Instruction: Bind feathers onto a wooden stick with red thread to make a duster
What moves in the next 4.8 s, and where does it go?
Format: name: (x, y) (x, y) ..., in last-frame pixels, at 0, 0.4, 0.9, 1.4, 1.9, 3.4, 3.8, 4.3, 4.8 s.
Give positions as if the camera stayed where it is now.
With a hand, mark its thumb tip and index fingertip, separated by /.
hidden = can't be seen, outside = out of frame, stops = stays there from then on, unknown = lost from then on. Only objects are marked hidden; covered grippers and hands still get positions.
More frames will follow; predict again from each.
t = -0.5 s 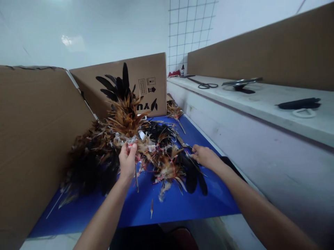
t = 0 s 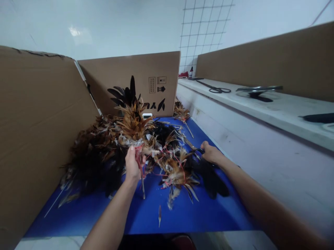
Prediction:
feather duster on wooden stick: (135, 130) (133, 130) (136, 132) (136, 134) (138, 137) (141, 139) (148, 140) (146, 140) (141, 140)
large black-handled scissors: (197, 150) (199, 143) (200, 112) (191, 135) (180, 172) (190, 166) (175, 160) (175, 152) (182, 163)
left hand: (135, 146)/(139, 150) (134, 147)/(134, 146) (135, 149)/(134, 145) (135, 149)/(134, 146) (137, 149)/(138, 146) (141, 150)/(142, 148) (147, 154)/(149, 154) (144, 153)/(146, 153) (139, 151)/(143, 151)
right hand: (204, 155)/(201, 148) (205, 145)/(203, 139) (199, 130)/(208, 113) (187, 146)/(191, 132) (184, 180)/(180, 166) (195, 174)/(194, 162) (168, 166)/(173, 153) (166, 156)/(173, 146) (183, 169)/(184, 155)

